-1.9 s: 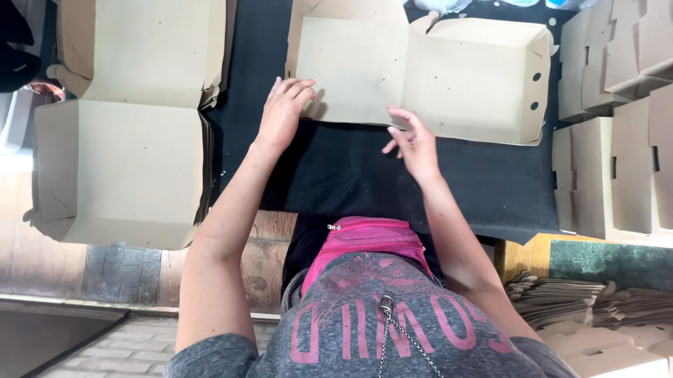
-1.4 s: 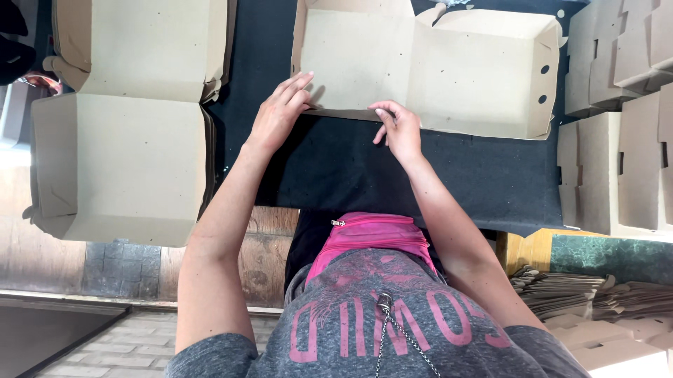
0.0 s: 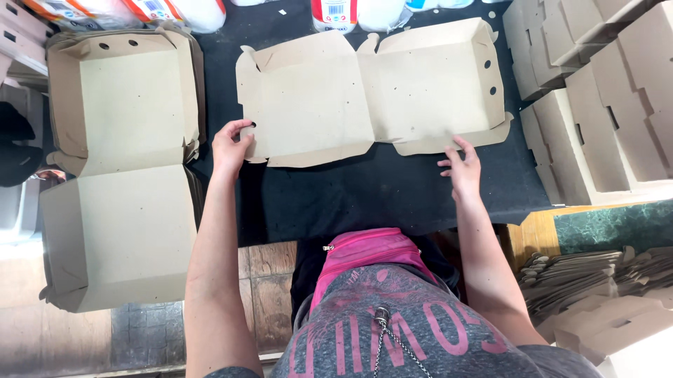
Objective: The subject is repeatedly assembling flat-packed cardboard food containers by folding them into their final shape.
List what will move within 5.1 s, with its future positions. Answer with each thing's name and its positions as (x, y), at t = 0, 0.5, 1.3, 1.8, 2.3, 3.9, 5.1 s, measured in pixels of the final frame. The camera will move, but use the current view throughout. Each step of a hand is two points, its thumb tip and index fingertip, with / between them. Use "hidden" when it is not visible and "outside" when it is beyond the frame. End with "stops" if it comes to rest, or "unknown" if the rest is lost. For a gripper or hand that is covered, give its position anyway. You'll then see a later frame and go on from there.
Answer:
brown cardboard clamshell box: (366, 94) (313, 144) (122, 179) stops
left hand: (250, 136)/(248, 121) (181, 249)/(166, 213) (135, 320)/(111, 321) (158, 292)/(128, 301) (269, 179)/(251, 163) (341, 148)/(339, 135) (358, 119)/(364, 101)
right hand: (451, 147)/(457, 138) (442, 151)/(453, 132) (184, 156)/(182, 129) (205, 238)/(188, 213) (389, 153)/(391, 124) unknown

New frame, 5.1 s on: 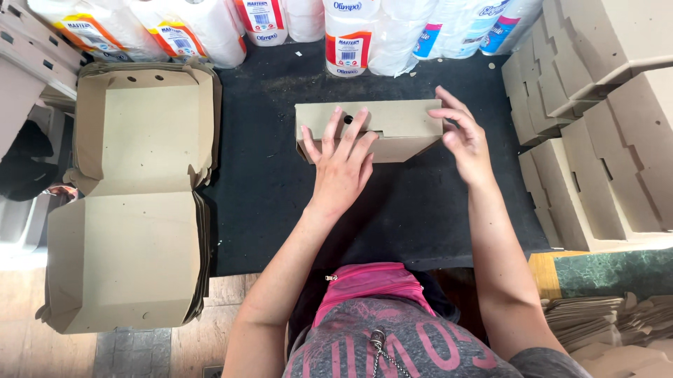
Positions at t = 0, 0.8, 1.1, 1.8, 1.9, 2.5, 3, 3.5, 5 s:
brown cardboard clamshell box: (370, 128) (373, 124) (371, 121) (370, 128) (369, 127) (372, 122) (368, 108) (363, 140) (378, 132)
left hand: (369, 152)/(376, 136) (372, 168)/(378, 151) (373, 173)/(377, 156) (334, 179)/(325, 142) (334, 178)/(326, 143) (312, 150)/(313, 143) (301, 137)/(303, 143) (313, 229)/(316, 213) (342, 179)/(343, 182)
right hand: (441, 132)/(433, 113) (429, 88)/(424, 76) (428, 108)/(427, 104) (419, 138)/(427, 150) (418, 139)/(424, 151) (482, 122)/(459, 135) (490, 132)/(466, 143) (417, 102)/(430, 98) (373, 191)/(371, 182)

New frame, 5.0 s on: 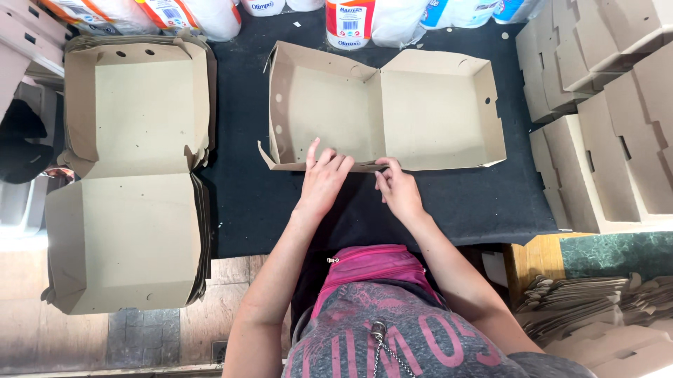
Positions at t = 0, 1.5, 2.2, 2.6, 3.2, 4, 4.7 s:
brown cardboard clamshell box: (382, 113) (316, 118) (321, 119) (322, 119) (324, 121) (347, 64) (319, 107)
left hand: (344, 163)/(345, 167) (352, 182)/(352, 176) (399, 176)/(404, 171) (399, 176)/(406, 169) (379, 94)/(379, 86) (226, 13)/outside (330, 167)/(329, 165)
right hand: (377, 175)/(374, 166) (392, 175)/(392, 168) (425, 170)/(420, 169) (448, 169)/(442, 167) (454, 151)/(452, 137) (385, 186)/(382, 165) (397, 157)/(389, 155)

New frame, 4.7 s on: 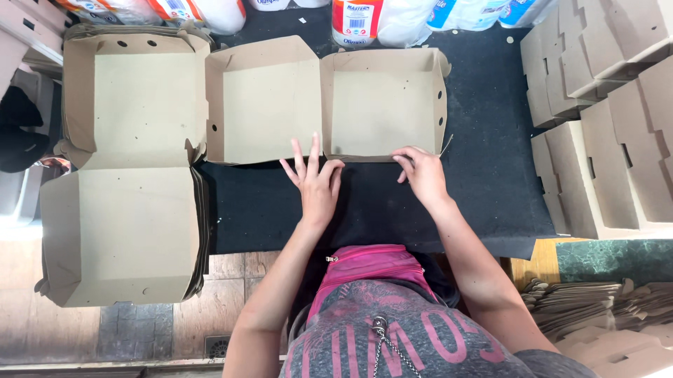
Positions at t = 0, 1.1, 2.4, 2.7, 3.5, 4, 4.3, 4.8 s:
brown cardboard clamshell box: (324, 105) (366, 113) (380, 121) (381, 118) (379, 125) (253, 164) (160, 179) (145, 171)
left hand: (333, 165)/(333, 163) (360, 169)/(359, 165) (281, 170)/(284, 171) (263, 172)/(265, 172) (256, 151)/(257, 136) (126, 314)/(111, 299) (102, 360)/(81, 357) (132, 328)/(115, 328)
right hand: (399, 157)/(392, 155) (464, 160)/(458, 157) (343, 170)/(332, 169) (346, 172)/(335, 174) (463, 181)/(460, 172) (381, 165)/(370, 161) (259, 135)/(249, 121) (201, 139)/(194, 118)

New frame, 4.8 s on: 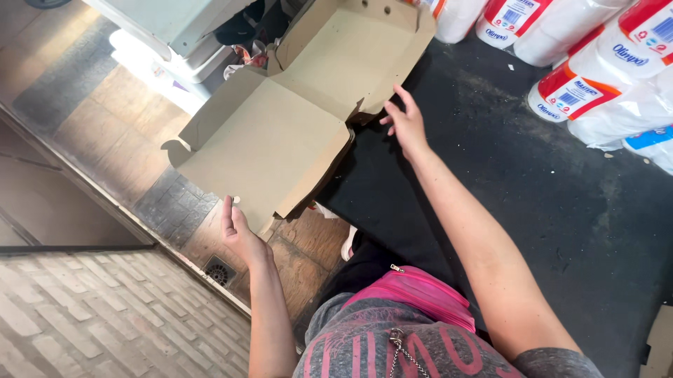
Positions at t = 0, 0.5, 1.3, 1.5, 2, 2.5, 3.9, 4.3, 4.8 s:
brown cardboard clamshell box: outside outside outside outside outside outside (608, 189) (608, 178) (601, 173)
left hand: (236, 210)/(224, 201) (262, 201)/(246, 194) (512, 229)/(523, 220) (509, 228)/(518, 219) (507, 227)/(516, 220) (539, 214)/(551, 200) (553, 216)/(573, 208) (532, 195)/(548, 144) (522, 202)/(537, 156)
right hand: (390, 106)/(394, 87) (351, 186)/(344, 164) outside outside outside outside outside (647, 243)/(664, 231) (649, 230)/(627, 241)

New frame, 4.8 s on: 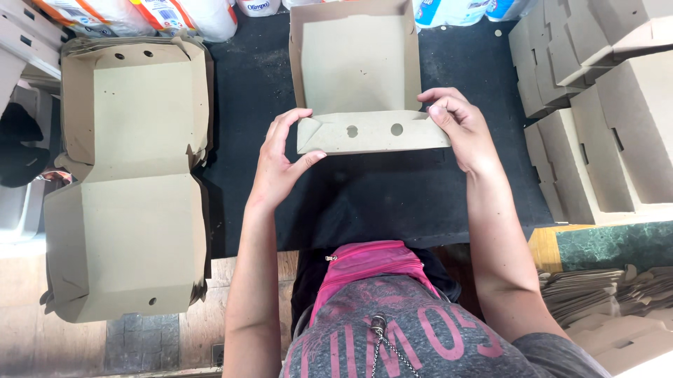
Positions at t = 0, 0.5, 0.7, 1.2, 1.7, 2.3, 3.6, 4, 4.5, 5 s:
brown cardboard clamshell box: (363, 89) (364, 90) (362, 94) (359, 93) (360, 125) (395, 111) (387, 110) (370, 111) (323, 114) (325, 115)
left hand: (328, 155)/(309, 111) (321, 143)/(306, 108) (304, 122)/(303, 115) (293, 116)/(293, 119) (322, 196)/(328, 170) (273, 178)/(274, 171) (353, 162)/(353, 163) (325, 164)/(329, 165) (336, 174)/(343, 170) (353, 166)/(362, 164)
right hand: (430, 107)/(427, 124) (484, 92)/(463, 113) (486, 95)/(463, 113) (487, 98)/(464, 117) (419, 82)/(429, 82) (483, 123)/(481, 109) (377, 165)/(374, 163) (404, 172)/(410, 153) (381, 164)/(382, 163) (433, 161)/(432, 157)

